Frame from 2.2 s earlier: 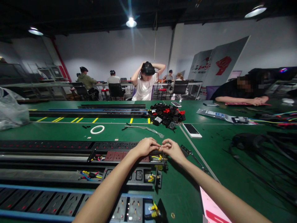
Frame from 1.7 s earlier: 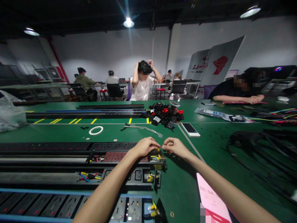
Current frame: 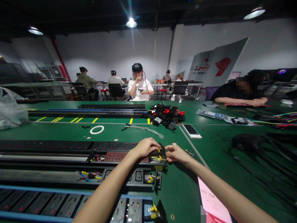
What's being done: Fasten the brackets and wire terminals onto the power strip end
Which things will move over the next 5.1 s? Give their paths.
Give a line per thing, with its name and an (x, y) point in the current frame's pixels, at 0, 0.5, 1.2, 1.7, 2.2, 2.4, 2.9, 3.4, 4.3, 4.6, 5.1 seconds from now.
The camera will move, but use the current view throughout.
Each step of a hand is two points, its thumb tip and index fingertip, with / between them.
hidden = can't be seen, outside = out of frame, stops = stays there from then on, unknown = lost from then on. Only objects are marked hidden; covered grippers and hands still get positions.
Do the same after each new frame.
left hand: (159, 149)/(161, 148) (158, 148)/(159, 149) (158, 149)/(159, 150) (158, 149)/(158, 151) (160, 149)/(159, 154) (162, 151)/(161, 154) stops
right hand: (164, 155)/(163, 152) (159, 150)/(159, 149) (161, 152)/(158, 150) (161, 151)/(159, 150) (160, 151)/(159, 148) (160, 151)/(159, 149) (160, 151)/(159, 150) (179, 148)/(176, 147) (166, 149)/(166, 150) (163, 150)/(164, 151) (160, 149)/(161, 145)

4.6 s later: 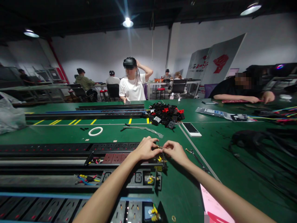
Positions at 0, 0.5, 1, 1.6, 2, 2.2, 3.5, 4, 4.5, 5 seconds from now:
right hand: (162, 149)/(164, 150) (160, 149)/(160, 145) (170, 156)/(166, 153) (163, 148)/(164, 148) (162, 150)/(163, 149) stops

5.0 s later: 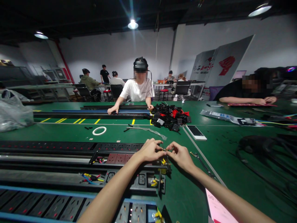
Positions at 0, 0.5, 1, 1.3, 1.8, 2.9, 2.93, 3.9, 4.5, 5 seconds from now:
right hand: (165, 151)/(169, 151) (166, 151)/(166, 152) (167, 149)/(165, 152) (167, 151)/(165, 152) (167, 152)/(166, 151) (173, 151)/(166, 150) (173, 151)/(166, 150) (174, 154)/(166, 149) (175, 156)/(165, 149) (176, 157)/(165, 149)

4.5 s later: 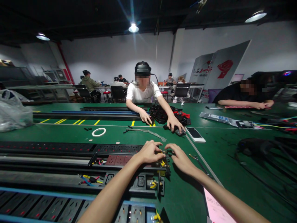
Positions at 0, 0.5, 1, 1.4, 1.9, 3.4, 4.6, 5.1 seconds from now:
small metal socket wrench: (198, 162) (198, 162) (198, 162) (197, 159) (200, 161) (173, 161) (164, 147) (170, 144)
right hand: (174, 158)/(164, 151) (175, 159)/(164, 150) (174, 157)/(165, 151) (198, 168)/(201, 161) (196, 161)/(202, 160) (170, 161)/(168, 157) (160, 139)/(164, 145) (167, 143)/(167, 145)

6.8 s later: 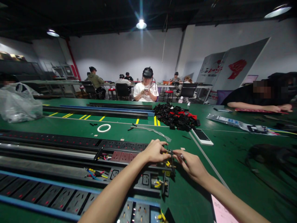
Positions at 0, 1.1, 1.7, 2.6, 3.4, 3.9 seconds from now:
small metal socket wrench: (178, 155) (181, 157) (176, 160) (170, 149) (180, 153) (179, 158)
right hand: (176, 157)/(172, 154) (178, 160)/(176, 156) (176, 161)/(171, 157) (166, 141)/(171, 147) (177, 155)/(175, 152) (176, 160)/(173, 156)

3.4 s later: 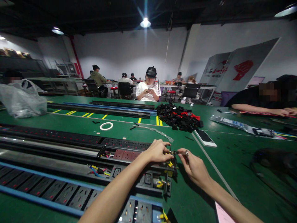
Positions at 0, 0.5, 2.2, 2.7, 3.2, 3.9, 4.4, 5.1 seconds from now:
small metal socket wrench: (182, 153) (181, 158) hidden hidden (233, 170) (187, 150) (186, 153) (180, 157)
smartphone with pink screen: (226, 215) (226, 215) (226, 215) (210, 210) (199, 205) stops

